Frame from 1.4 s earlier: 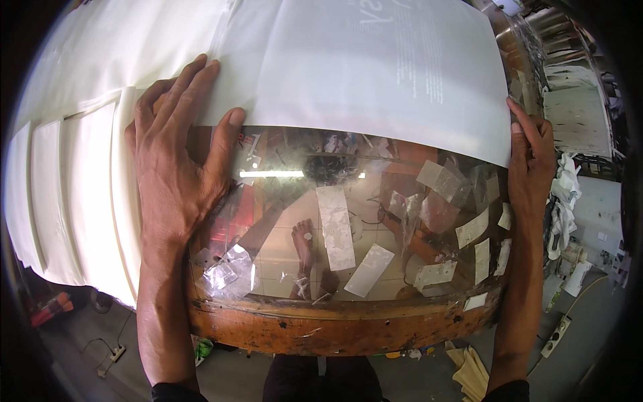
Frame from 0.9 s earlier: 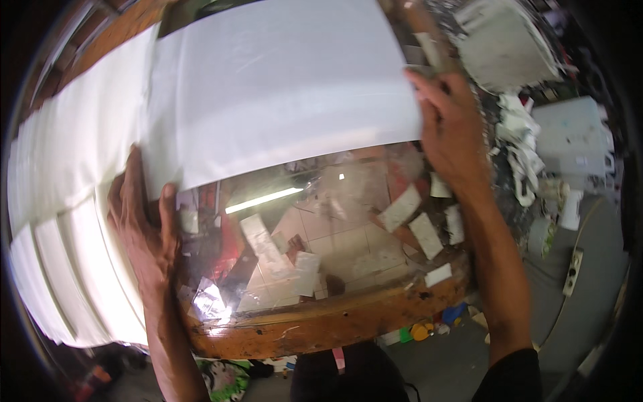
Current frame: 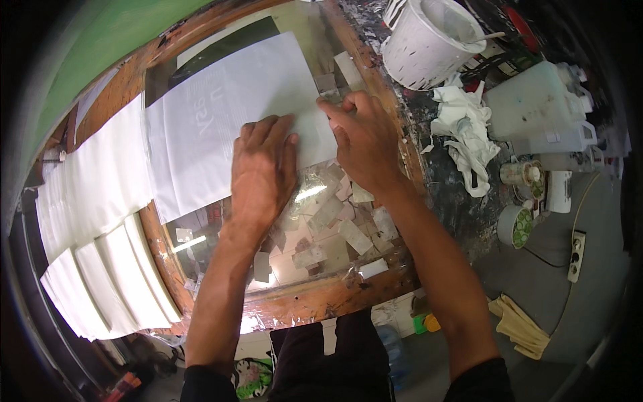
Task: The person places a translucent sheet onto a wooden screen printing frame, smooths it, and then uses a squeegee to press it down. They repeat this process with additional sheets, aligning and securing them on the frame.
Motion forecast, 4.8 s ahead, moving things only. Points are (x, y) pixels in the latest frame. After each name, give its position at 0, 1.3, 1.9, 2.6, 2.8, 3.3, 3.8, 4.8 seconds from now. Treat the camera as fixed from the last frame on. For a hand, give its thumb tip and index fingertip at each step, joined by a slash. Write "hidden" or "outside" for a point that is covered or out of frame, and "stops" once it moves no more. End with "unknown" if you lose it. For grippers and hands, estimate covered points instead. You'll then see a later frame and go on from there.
small piece of clear tape: (330, 97) (329, 90) (344, 109) (329, 90) (326, 83) stops
left hand: (291, 141)/(289, 119) (306, 143)/(293, 113) (313, 148)/(291, 116) (324, 149)/(290, 115) stops
right hand: (338, 125)/(323, 103) (338, 85)/(343, 77) (354, 104)/(355, 96) (338, 89)/(344, 87) (333, 87)/(340, 85) (338, 87)/(341, 83) (334, 86)/(340, 82) (332, 88)/(328, 78)

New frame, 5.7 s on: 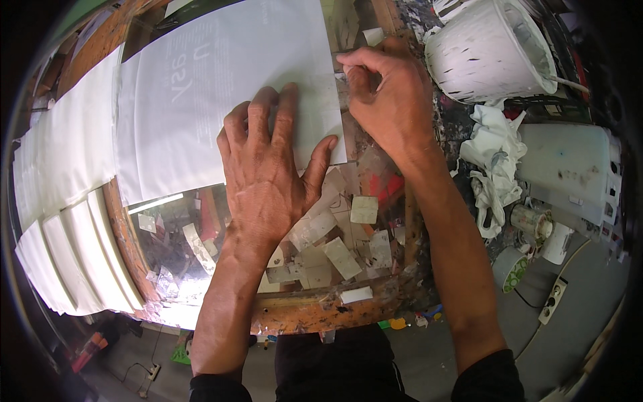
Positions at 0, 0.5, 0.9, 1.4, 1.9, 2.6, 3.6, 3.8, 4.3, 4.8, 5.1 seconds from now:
translucent printed plastic sheet: (227, 98) (209, 106) (195, 110) (195, 110) (194, 109) (217, 119) (222, 140) (227, 136) (218, 116) (219, 119) (222, 128)
left hand: (326, 141)/(291, 89) (288, 149)/(254, 99) (360, 129)/(334, 73) (345, 129)/(317, 75) (333, 170)/(328, 117) (298, 138)/(255, 92) (186, 172)/(151, 146) (190, 171)/(156, 145) (193, 167)/(153, 143) (189, 168)/(146, 147) (191, 168)/(146, 149)
right hand: (351, 71)/(346, 63) (352, 73)/(344, 61) (347, 72)/(343, 57) (369, 67)/(389, 46) (375, 103)/(393, 46) (389, 113)/(395, 91) (358, 138)/(352, 121) (360, 139)/(355, 120) (358, 133)/(353, 110) (354, 132)/(349, 106) (355, 138)/(351, 108)

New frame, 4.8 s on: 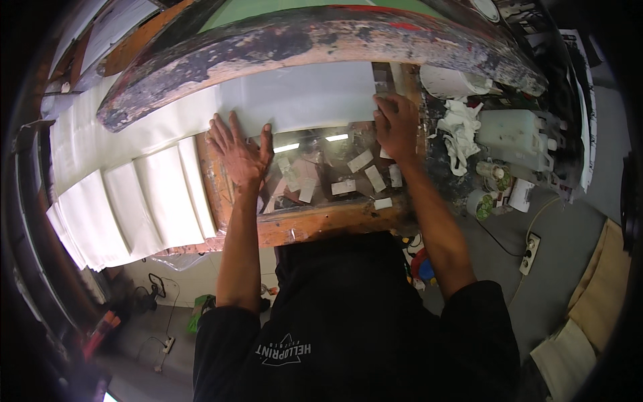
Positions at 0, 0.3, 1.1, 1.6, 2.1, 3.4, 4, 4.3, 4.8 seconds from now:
translucent printed plastic sheet: (296, 97) (298, 103) (296, 98) (295, 102) (296, 110) (307, 118) (308, 121) (312, 129) hidden
left hand: (268, 128)/(229, 112) (269, 128)/(228, 113) (271, 127)/(229, 111) (271, 129)/(230, 114) (271, 133)/(227, 117) (281, 135)/(235, 113) (280, 135)/(232, 116) (279, 136)/(230, 120) (276, 143)/(232, 125)
right hand: (377, 113)/(375, 98) (378, 116)/(377, 99) (381, 113)/(378, 98) (381, 115)/(377, 100) (381, 117)/(378, 104) (381, 114)/(380, 105) (379, 116)/(377, 106) (379, 118)/(378, 108) (379, 121)/(380, 115)

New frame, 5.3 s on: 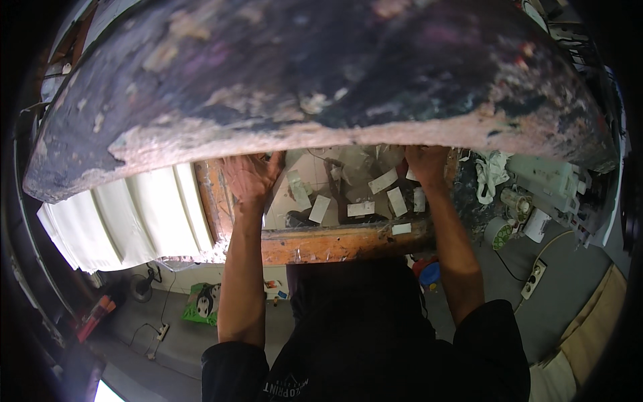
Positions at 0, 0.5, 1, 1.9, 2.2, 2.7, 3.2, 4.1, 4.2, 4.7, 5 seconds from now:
translucent printed plastic sheet: hidden hidden hidden hidden hidden (337, 132) (326, 117) (289, 53) (289, 52) (318, 75) (318, 75)
left hand: (287, 142)/(233, 120) (288, 142)/(234, 118) (288, 141)/(245, 124) (286, 146)/(236, 119) (282, 145)/(236, 115) (273, 136)/(227, 110) (271, 136)/(222, 111) (230, 102)/(196, 80) (233, 105)/(200, 80) (273, 292)/(272, 265) (282, 296)/(267, 276)
right hand: (406, 129)/(408, 119) (407, 128)/(407, 118) (409, 130)/(409, 124) (403, 131)/(404, 122) (400, 127)/(402, 117) (399, 125)/(401, 114) (395, 122)/(396, 112) (361, 269)/(359, 265) (360, 269)/(359, 265) (403, 224)/(406, 220) (416, 248)/(417, 246)

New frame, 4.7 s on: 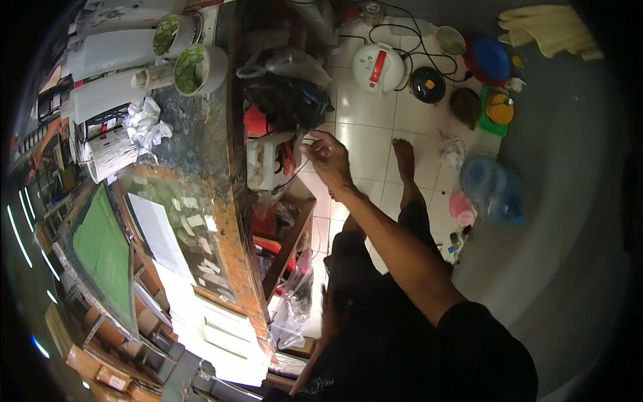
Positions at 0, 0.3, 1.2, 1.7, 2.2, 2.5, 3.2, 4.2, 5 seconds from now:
long white paper strip: hidden hidden hidden hidden (323, 50) (445, 119) (398, 220) (390, 199) (318, 286)
left hand: (347, 300)/(324, 283) (373, 290)/(357, 285) (401, 281)/(381, 280) (395, 280)/(375, 279) (394, 252)/(379, 248) (417, 131)/(412, 111) (342, 241)/(336, 230) (394, 300)/(411, 276) (359, 317)/(369, 307)
right hand: (302, 148)/(308, 137) (325, 142)/(329, 136) (263, 40)/(258, 34) (277, 38)/(277, 33) (371, 60)/(356, 47) (469, 129)/(467, 121) (447, 270)/(390, 212) (404, 207)/(400, 191) (332, 307)/(323, 285)

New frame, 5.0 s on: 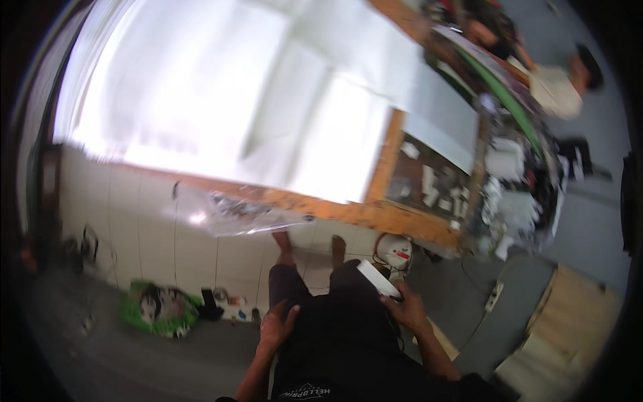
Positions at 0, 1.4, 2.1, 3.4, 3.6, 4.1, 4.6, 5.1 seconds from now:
long white paper strip: (378, 279) (409, 195) (415, 188) stops
black pen: hidden (420, 215) (419, 210) (471, 217) (459, 209) (441, 185) stops
left hand: (299, 308)/(286, 304) (426, 154)/(429, 136) (417, 172)/(427, 149) stops
right hand: (381, 301)/(390, 287) (414, 206)/(410, 206) (411, 200)/(411, 202) (482, 216)/(460, 201) (455, 194)/(444, 191) (431, 167)/(428, 163) stops

